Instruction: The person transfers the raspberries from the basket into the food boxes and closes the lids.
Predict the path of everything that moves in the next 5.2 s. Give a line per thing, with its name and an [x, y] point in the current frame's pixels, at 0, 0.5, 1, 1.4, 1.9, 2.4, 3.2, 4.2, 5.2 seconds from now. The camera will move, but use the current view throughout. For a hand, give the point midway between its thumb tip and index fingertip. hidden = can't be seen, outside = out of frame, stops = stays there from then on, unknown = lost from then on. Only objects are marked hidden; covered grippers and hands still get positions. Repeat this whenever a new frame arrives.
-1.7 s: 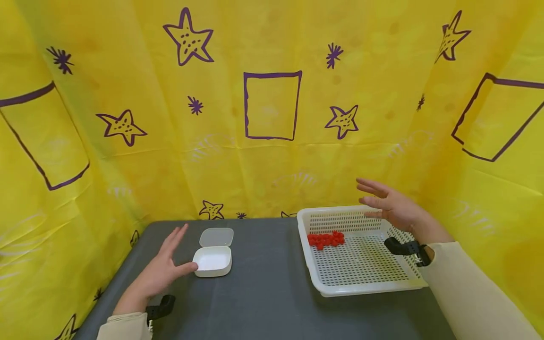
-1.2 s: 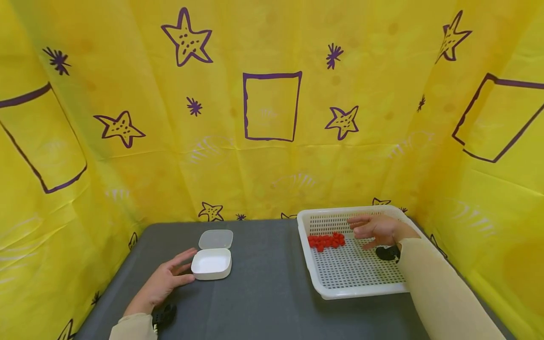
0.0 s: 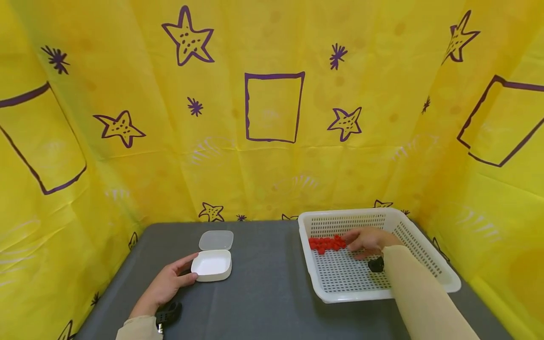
red raspberry: hidden hidden hidden [342, 244] [351, 222] [278, 192] [224, 254] [227, 264] [227, 264]
right hand: [344, 246] [341, 247] [341, 249] [342, 251] [347, 224] [276, 193] [218, 257] [215, 247] [351, 212]

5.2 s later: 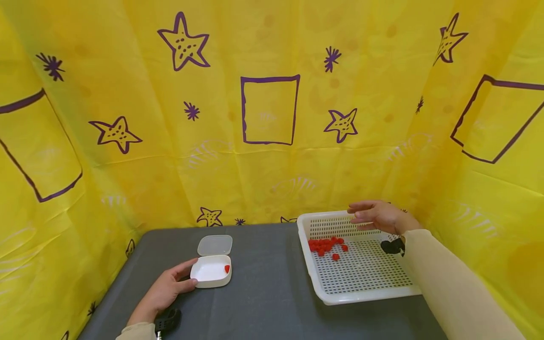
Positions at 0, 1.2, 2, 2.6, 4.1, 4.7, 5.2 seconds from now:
red raspberry: [344, 247] [343, 247] [349, 210] [271, 203] [212, 267] stops
right hand: [350, 212] [341, 252] [345, 211] [267, 204] [235, 217] [335, 196] [346, 234]

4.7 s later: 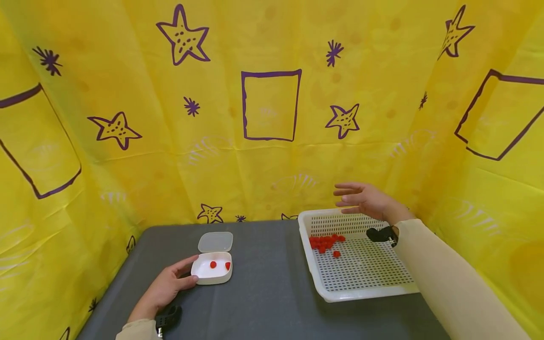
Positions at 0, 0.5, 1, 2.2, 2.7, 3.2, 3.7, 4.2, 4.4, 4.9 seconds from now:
red raspberry: [342, 239] [342, 239] [342, 239] [344, 241] [341, 212] [294, 195] [239, 217] [220, 253] [201, 275] [201, 275]
right hand: [336, 193] [348, 231] [342, 241] [344, 247] [340, 214] [291, 197] [234, 220] [218, 236] [221, 235] [260, 201]

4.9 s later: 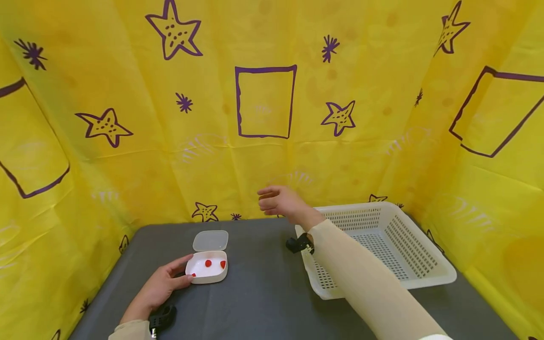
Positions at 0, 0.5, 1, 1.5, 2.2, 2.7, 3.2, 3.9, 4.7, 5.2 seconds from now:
red raspberry: [330, 234] [330, 234] [330, 234] [331, 236] [336, 240] [333, 222] [272, 207] [225, 245] [215, 261] [215, 261]
right hand: [255, 199] [327, 190] [334, 224] [329, 237] [337, 248] [330, 224] [268, 210] [218, 240] [217, 235] [268, 197]

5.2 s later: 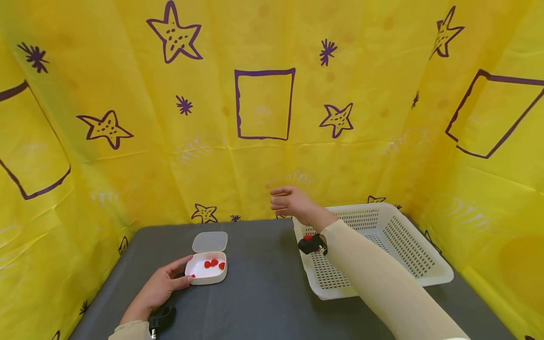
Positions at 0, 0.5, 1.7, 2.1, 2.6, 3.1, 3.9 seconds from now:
red raspberry: [331, 252] [331, 252] [331, 252] [331, 253] [332, 253] [335, 239] [264, 210]
right hand: [267, 198] [321, 203] [329, 255] [329, 257] [331, 257] [333, 243] [260, 213]

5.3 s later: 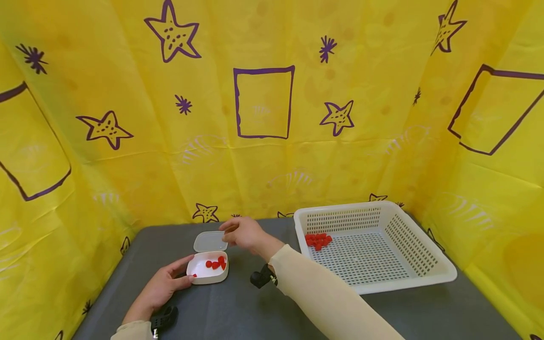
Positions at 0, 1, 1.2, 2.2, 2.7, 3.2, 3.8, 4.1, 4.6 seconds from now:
red raspberry: [329, 239] [329, 239] [329, 239] [329, 239] [330, 239] [331, 241] [327, 226] [291, 206] [222, 232]
right hand: [215, 236] [315, 187] [327, 199] [329, 240] [329, 246] [333, 249] [323, 230] [286, 209] [217, 236]

